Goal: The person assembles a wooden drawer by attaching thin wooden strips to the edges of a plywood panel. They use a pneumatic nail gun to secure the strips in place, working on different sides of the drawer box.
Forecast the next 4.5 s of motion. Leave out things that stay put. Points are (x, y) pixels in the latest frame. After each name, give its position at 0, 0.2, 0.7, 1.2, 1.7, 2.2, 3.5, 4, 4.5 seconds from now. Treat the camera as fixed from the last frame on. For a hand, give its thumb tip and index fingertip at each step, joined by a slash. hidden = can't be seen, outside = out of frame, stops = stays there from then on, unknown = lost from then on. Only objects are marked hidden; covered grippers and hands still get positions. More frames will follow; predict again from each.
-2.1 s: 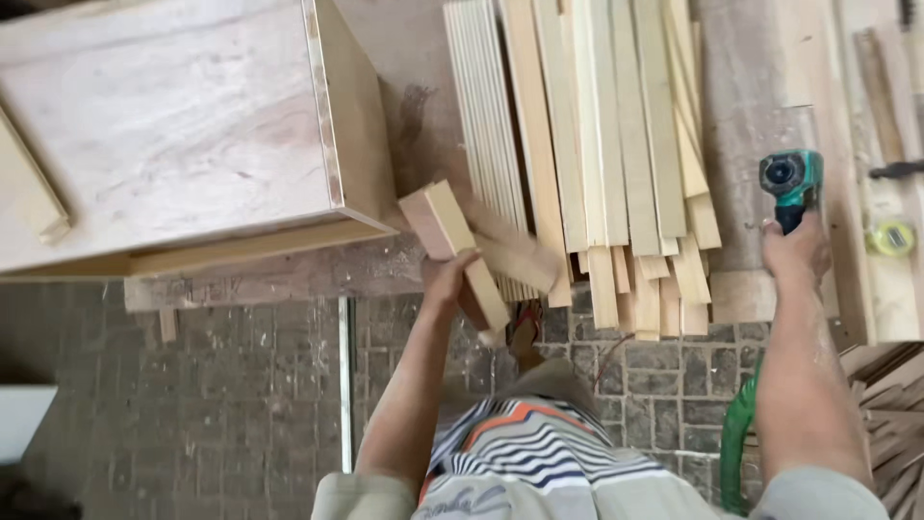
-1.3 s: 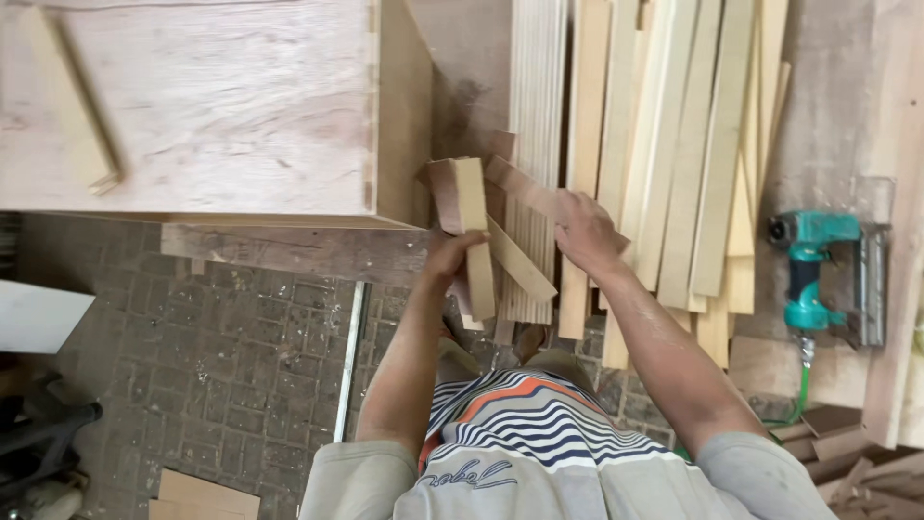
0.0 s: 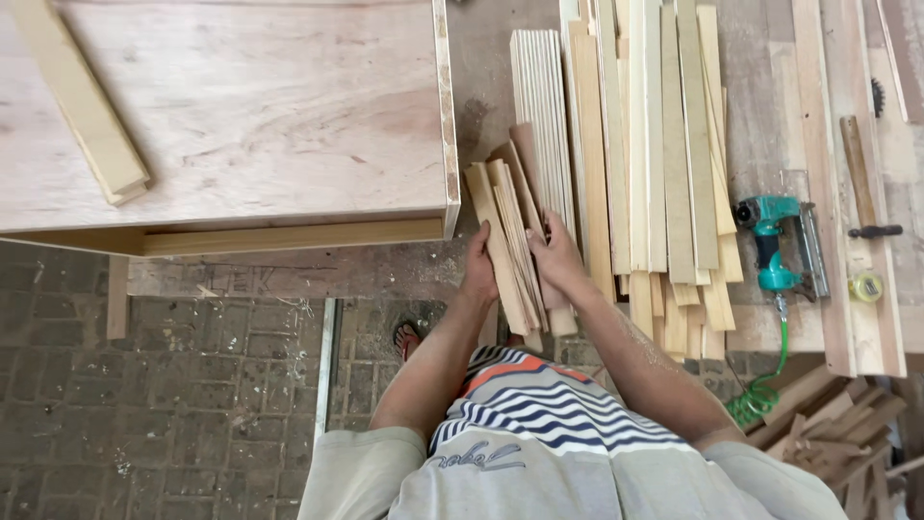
bundle of short wood offcuts: (513, 238) (514, 230) (511, 215) (505, 186) (480, 182) (476, 239) (467, 226) stops
pair of short pale wood strips: (81, 98) (81, 98) (81, 98) (81, 98) (81, 98) (81, 98) (97, 113) (137, 161) (135, 155)
long pale wood strip: hidden hidden hidden hidden hidden (500, 182) (514, 181) (514, 176) (517, 171)
left hand: (491, 222)/(519, 217) (506, 211)/(518, 211) (540, 271)/(493, 186) (509, 199)/(485, 185) (361, 323)/(362, 318) (92, 229)/(79, 218) (151, 147)/(111, 133) (153, 137)/(68, 119) (154, 137)/(67, 115)
right hand: (526, 239)/(544, 220) (520, 239)/(538, 216) (487, 277)/(493, 225) (481, 241)/(516, 204) (463, 233)/(512, 197) (461, 212)/(479, 199) (505, 225)/(506, 203) (507, 246)/(506, 228) (501, 230)/(504, 217)

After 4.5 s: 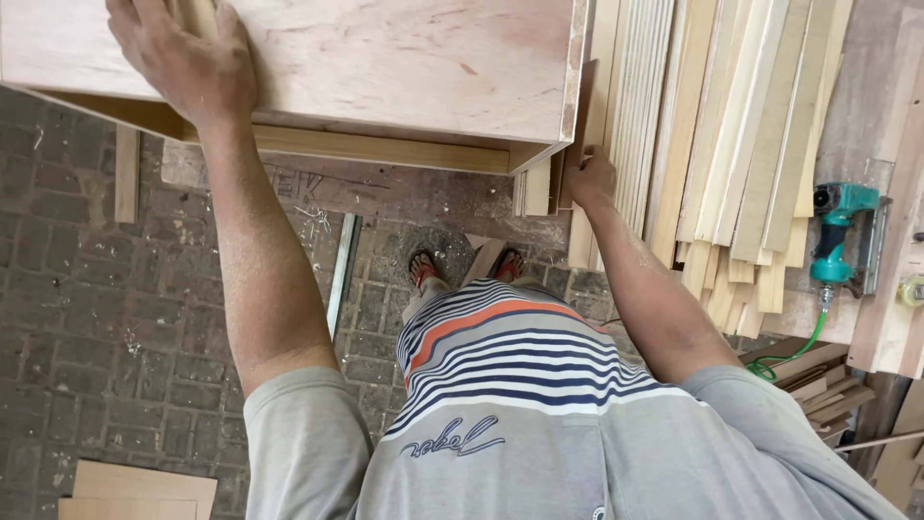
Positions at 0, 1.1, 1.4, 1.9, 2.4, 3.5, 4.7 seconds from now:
bundle of short wood offcuts: (546, 173) (534, 189) (567, 137) (570, 126) (668, 78) (567, 135) (574, 116)
pair of short pale wood strips: (196, 14) (204, 26) outside outside (696, 81) (554, 124) (588, 94)
long pale wood strip: (598, 108) (591, 91) stops
left hand: outside (242, 1)/outside (222, 20)/outside (247, 24)/(237, 48) (636, 217)/(636, 191) (553, 184)/(520, 183) (587, 156)/(564, 173)
right hand: (577, 173)/(582, 159) (539, 167)/(552, 150) (567, 159)/(571, 150) (550, 168)/(567, 151) (664, 163)/(654, 123) (567, 142)/(579, 142) (589, 123)/(582, 139)

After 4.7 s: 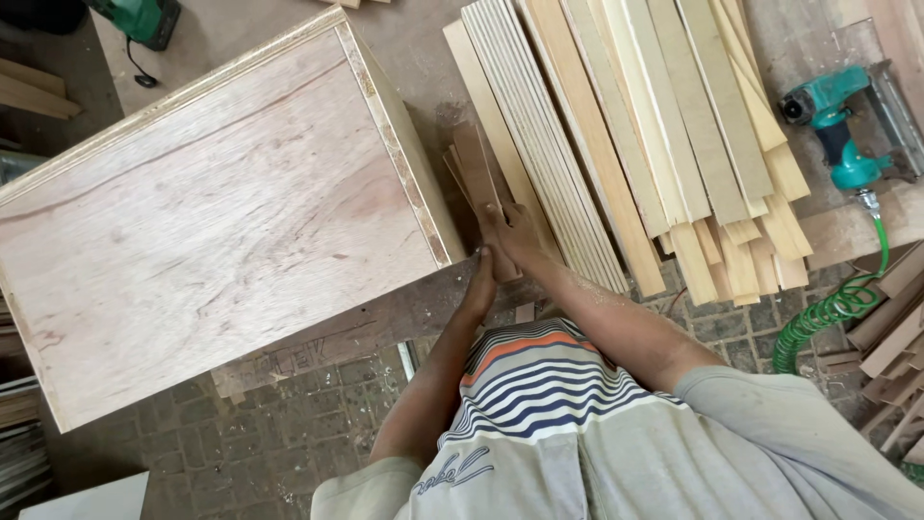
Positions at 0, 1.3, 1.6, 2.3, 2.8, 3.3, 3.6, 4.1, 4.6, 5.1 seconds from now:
bundle of short wood offcuts: (484, 195) (504, 246) stops
long pale wood strip: (500, 137) (355, 175) (258, 248) (262, 231) (242, 259) (262, 278) (298, 256) (288, 278) (260, 305) (261, 327)
left hand: (493, 246)/(497, 252) (412, 332)/(418, 318) (364, 365)/(363, 349) (249, 399)/(241, 387) (245, 408)/(233, 401) (229, 427)/(219, 423) (89, 478)/(76, 474) (54, 440)/(58, 435) (41, 437)/(39, 444) unknown
right hand: (488, 209)/(501, 209) (452, 265)/(431, 239) (355, 316)/(323, 304) (369, 307)/(338, 292) (351, 319)/(321, 309) (357, 328)/(320, 306) (433, 287)/(402, 236) (445, 281)/(420, 241) (442, 284)/(424, 241) (434, 279)/(425, 241)

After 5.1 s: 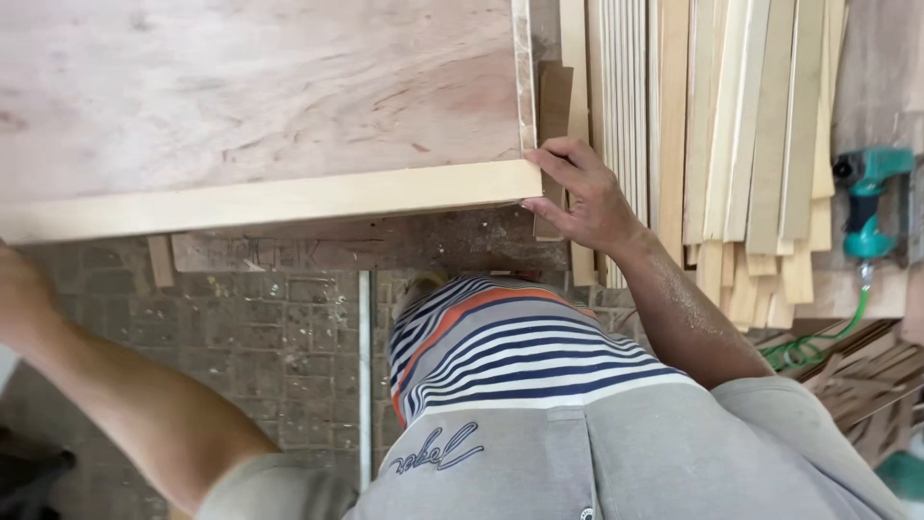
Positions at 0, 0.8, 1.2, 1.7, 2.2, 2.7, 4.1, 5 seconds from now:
teal pneumatic nail gun: (873, 199) (873, 199) (873, 199) (873, 199) (902, 189) outside (732, 337) (792, 268)
long pale wood strip: (271, 201) (339, 186) (337, 185) (345, 189) (354, 184) (285, 199) (305, 292) (239, 234)
right hand: (523, 207)/(528, 162) (531, 202)/(541, 176) (534, 200)/(544, 174) (581, 203)/(606, 167) (860, 197)/(889, 209) outside (721, 367)/(703, 381) (732, 327)/(743, 306)

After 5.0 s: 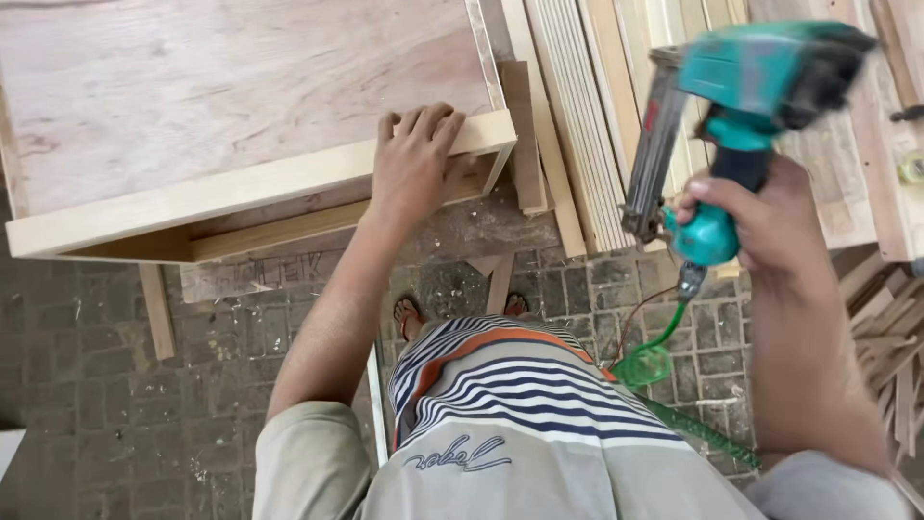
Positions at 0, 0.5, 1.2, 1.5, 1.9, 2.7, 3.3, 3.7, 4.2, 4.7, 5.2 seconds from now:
teal pneumatic nail gun: (729, 130) (586, 90) (545, 88) (548, 71) (545, 78) (452, 111) (451, 103) (428, 118) (414, 104) (544, 127) (587, 156)
long pale wood strip: (263, 183) (266, 185) (274, 184) (275, 187) (256, 189) (241, 198) (247, 200) (248, 198) (272, 186) stops
left hand: (478, 164)/(464, 125) (467, 167)/(459, 130) (468, 162)/(459, 128) (471, 163)/(459, 129) (453, 173)/(438, 121) (393, 179)/(365, 143) (394, 181)/(363, 144) (358, 199)/(335, 147) (394, 234)/(395, 216) (414, 185)/(443, 172) (417, 186)/(444, 179)
right hand: (696, 192)/(702, 178) (587, 140)/(622, 149) (565, 136)/(582, 124) (570, 117)/(583, 98) (567, 121)/(588, 126) (491, 148)/(507, 128) (491, 138)/(508, 116) (476, 149)/(481, 125) (458, 117)/(510, 126) (574, 149)/(624, 157) (592, 166)/(667, 194)

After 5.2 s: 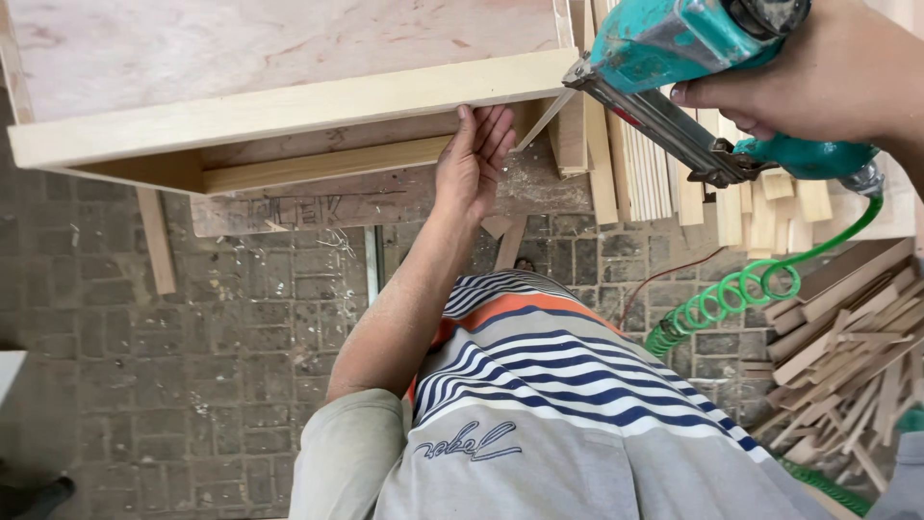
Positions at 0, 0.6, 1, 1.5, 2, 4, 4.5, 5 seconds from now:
teal pneumatic nail gun: (700, 79) (736, 198) (708, 254) (651, 296) (685, 295) (782, 104) stops
long pale wood strip: (296, 105) (296, 105) (296, 105) (296, 105) (296, 105) (296, 105) (299, 112) (269, 21)
wooden-handled hammer: hidden hidden hidden hidden hidden hidden (604, 379) (530, 316)
left hand: (464, 118)/(492, 114) (463, 121)/(475, 118) (456, 120)/(470, 118) (475, 129)/(466, 123) (456, 132)/(468, 113) (464, 104)/(467, 117) (364, 147)/(381, 81) (329, 47)/outside
right hand: (681, 102)/(770, 138) (739, 234)/(786, 268) (710, 270)/(707, 287) (643, 304)/(650, 327) (677, 320)/(688, 308) unknown

